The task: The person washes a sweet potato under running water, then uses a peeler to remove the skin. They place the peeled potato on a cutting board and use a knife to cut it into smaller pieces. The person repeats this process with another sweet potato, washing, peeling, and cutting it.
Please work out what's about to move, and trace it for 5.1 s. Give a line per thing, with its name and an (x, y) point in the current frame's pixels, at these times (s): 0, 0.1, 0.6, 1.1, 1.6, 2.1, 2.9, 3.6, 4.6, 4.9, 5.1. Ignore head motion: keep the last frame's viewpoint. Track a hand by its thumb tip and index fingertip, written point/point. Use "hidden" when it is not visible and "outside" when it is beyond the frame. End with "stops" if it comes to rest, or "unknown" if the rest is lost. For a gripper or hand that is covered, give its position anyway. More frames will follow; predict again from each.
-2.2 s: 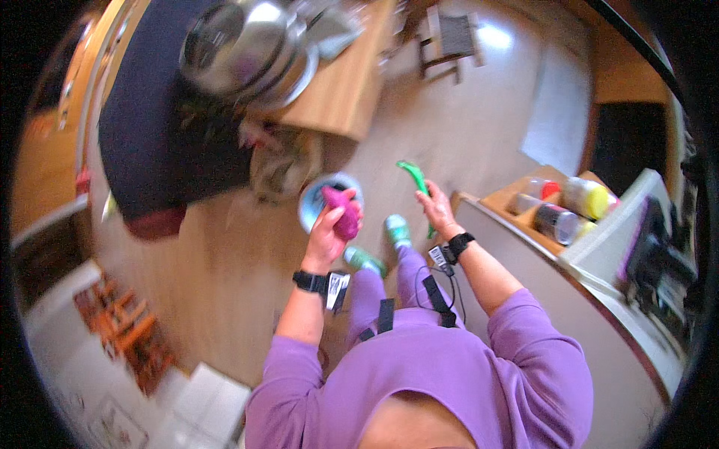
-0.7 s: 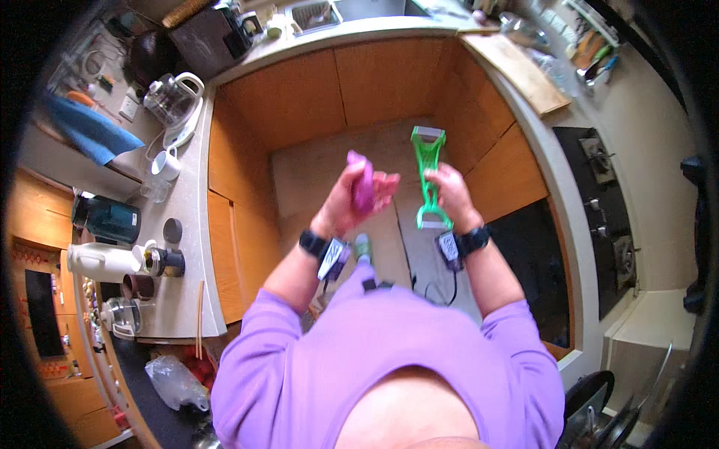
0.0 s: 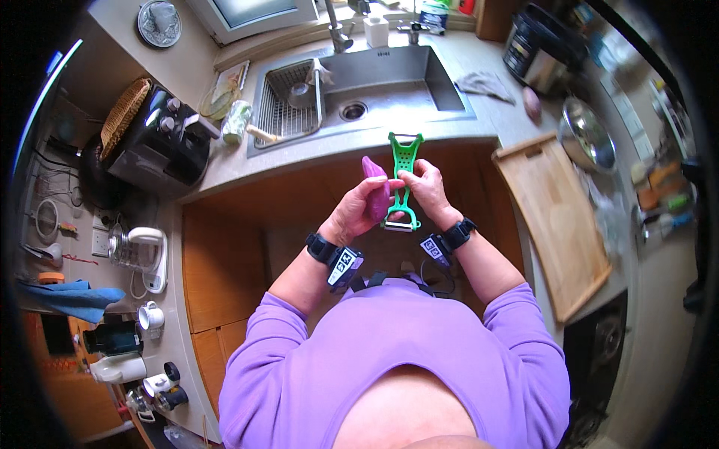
small peeled purple sweet potato: (376, 189) (368, 167) (348, 101) (349, 93) (349, 90) (346, 96) (348, 95) (348, 82) (368, 84) (363, 94) (358, 95)
green double-ended peeler: (402, 182) (394, 155) (368, 79) (368, 68) (370, 68) (367, 83) (369, 82) (402, 72) (403, 57) (377, 45) (368, 44)
left hand: (378, 176)/(401, 184) (371, 151)/(392, 158) (347, 83)/(367, 93) (348, 74)/(369, 86) (350, 71)/(370, 84) (350, 81)/(365, 93) (351, 80)/(365, 89) (349, 70)/(354, 71) (364, 67)/(374, 79) (373, 85)/(368, 87) (370, 94)/(362, 88)
right hand: (401, 172)/(405, 173) (391, 151)/(397, 154) (395, 54)/(392, 60) (356, 34)/(351, 32) (355, 38)/(351, 37) (359, 72)/(363, 75) (365, 69)/(365, 76) (391, 71)/(391, 71) (389, 52)/(390, 56) (362, 42)/(357, 44) (349, 37)/(346, 39)

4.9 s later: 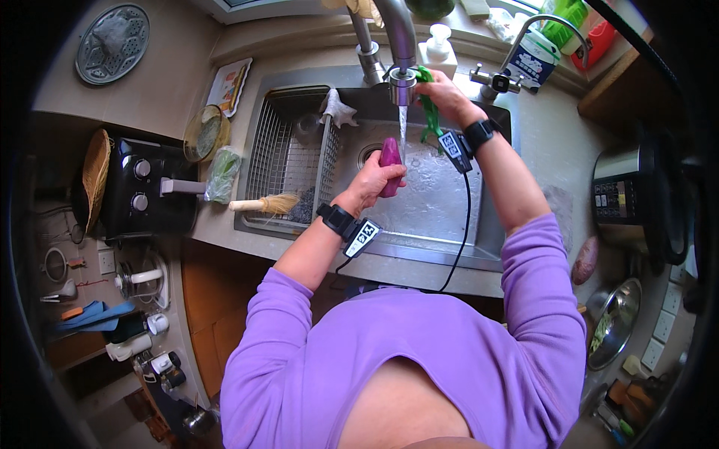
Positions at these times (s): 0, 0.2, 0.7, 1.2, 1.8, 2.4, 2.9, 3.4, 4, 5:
small peeled purple sweet potato: (390, 166) (383, 170) (377, 173) (384, 174) (348, 132) (422, 153) (514, 219) (516, 337) (514, 328) (514, 328)
green double-ended peeler: (429, 107) (417, 96) (445, 122) (459, 173) (457, 207) (523, 343) (515, 345) stops
left hand: (405, 167)/(400, 159) (395, 183)/(389, 165) (391, 190)/(387, 165) (395, 200)/(396, 173) (371, 152)/(359, 122) (454, 164)/(448, 160) (540, 256)/(537, 245) (515, 360)/(524, 341) (516, 310)/(524, 298) (533, 307)/(546, 300)
right hand: (409, 86)/(402, 83) (391, 68)/(388, 65) (424, 96)/(423, 96) (444, 142)/(452, 147) (472, 181)/(469, 188) (546, 338)/(540, 343) (547, 383)/(546, 385) (558, 393)/(573, 404) (524, 415)/(525, 421) (536, 413)/(542, 414)

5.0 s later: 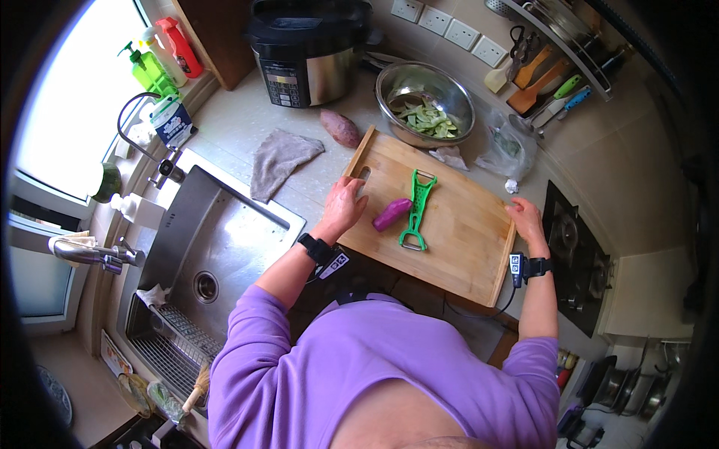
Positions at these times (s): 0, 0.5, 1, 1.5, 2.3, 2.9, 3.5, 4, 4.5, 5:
large unpeeled sweet potato: (340, 128) (340, 128) (344, 128) (366, 163) (329, 196) (330, 197) (330, 184) (324, 180) stops
large kitchen knife: hidden hidden hidden hidden hidden hidden (598, 19) (598, 19) (588, 16) outside
left hand: (364, 199)/(362, 182) (339, 131)/(336, 140) (343, 121)/(339, 130) (360, 167)/(360, 163) (341, 201)/(347, 190) (340, 207)/(339, 189) (324, 190)/(329, 179) (316, 191)/(315, 182) (317, 201)/(308, 188) (321, 201)/(308, 189)
right hand: (506, 209)/(512, 201) (452, 210)/(456, 201) (457, 219)/(461, 211) (382, 184)/(379, 160) (354, 213)/(356, 177) (356, 206)/(350, 188) (427, 169)/(424, 158) (583, 24)/(583, 32) outside/(572, 2) unknown

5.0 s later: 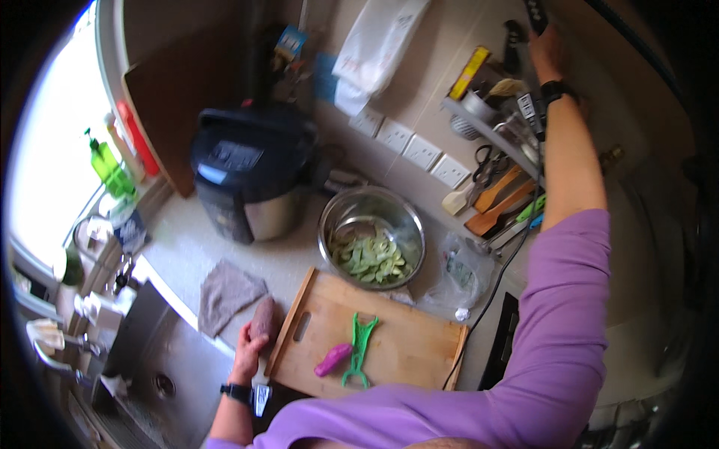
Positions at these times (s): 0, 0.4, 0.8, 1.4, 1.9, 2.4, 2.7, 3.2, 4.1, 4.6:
large unpeeled sweet potato: (264, 323) (267, 322) (257, 346) (257, 376) (249, 371) (244, 360) (240, 361) (239, 358) (241, 364) (236, 358)
large kitchen knife: (532, 81) (480, 169) (321, 363) (319, 370) (258, 410) (256, 398) (251, 392) (247, 391) (242, 386) (240, 382)
left hand: (266, 337)/(254, 320) (266, 329)/(261, 317) (256, 366)/(252, 337) (267, 398)/(264, 364) (249, 384)/(256, 363) (241, 371)/(249, 359) (246, 374)/(247, 360) (247, 375)/(252, 367) (223, 373)/(243, 360) (223, 369)/(239, 356)

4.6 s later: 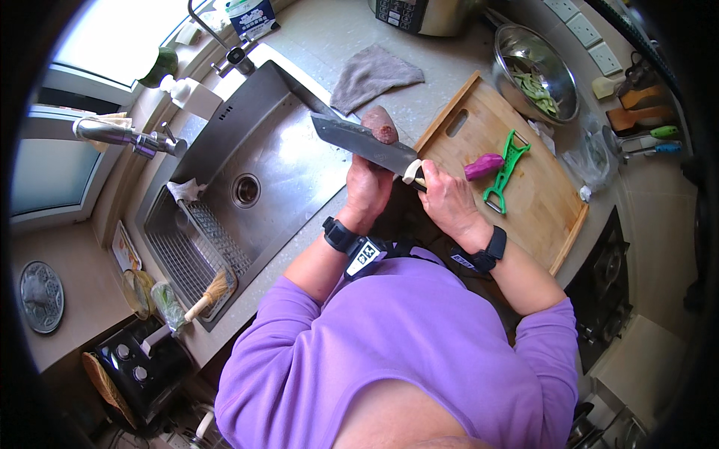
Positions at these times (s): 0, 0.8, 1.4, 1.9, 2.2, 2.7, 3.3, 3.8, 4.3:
large kitchen knife: (383, 153) (380, 154) (409, 125) (412, 142) (401, 155) (399, 152) (396, 151) (396, 148) (438, 120)
left hand: (359, 140)/(381, 132) (365, 135)/(380, 130) (364, 124)/(394, 125) (366, 124)/(395, 128) (363, 123)/(386, 125) (355, 124)/(383, 132) (357, 126)/(387, 142) (356, 121)/(388, 136) (347, 118)/(379, 124)
right hand: (422, 189)/(426, 168) (425, 182)/(429, 167) (426, 171)/(425, 167) (435, 181)/(438, 169) (439, 190)/(447, 180) (441, 196)/(444, 182) (435, 192)/(439, 175) (439, 183)/(441, 167) (452, 163)/(453, 151)

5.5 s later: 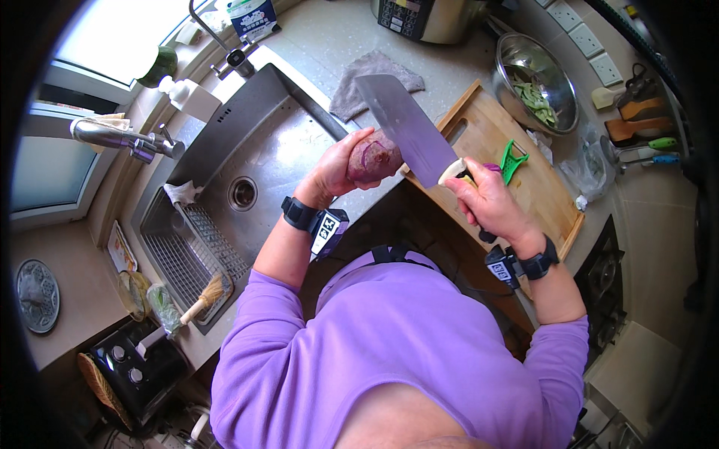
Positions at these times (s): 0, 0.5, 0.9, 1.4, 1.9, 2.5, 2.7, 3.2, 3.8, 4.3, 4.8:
large unpeeled sweet potato: (374, 157) (376, 151) (386, 140) (403, 136) (402, 142) (365, 168) (345, 173) (285, 198) (258, 182) (230, 171) (218, 181)
large kitchen knife: (425, 148) (425, 140) (425, 131) (507, 111) (473, 122) (466, 116) (464, 115) (436, 132) (436, 132) hidden hidden
left hand: (368, 126)/(391, 144) (373, 125)/(394, 139) (381, 112)/(399, 131) (386, 117)/(414, 139) (379, 123)/(413, 147) (351, 167)/(371, 166) (333, 173)/(355, 168) (277, 198)/(290, 180) (249, 182)/(259, 166) (214, 175)/(231, 161) (203, 183)/(216, 171)
right hand: (447, 180)/(449, 182) (442, 174)/(443, 177) (444, 161)/(448, 165) (516, 134)/(514, 140) (487, 148)/(495, 124) (485, 144)/(490, 116) (476, 135)/(479, 110) (287, 183)/(286, 174) (257, 164)/(257, 167) (224, 127)/(226, 125) (175, 130)/(175, 129)

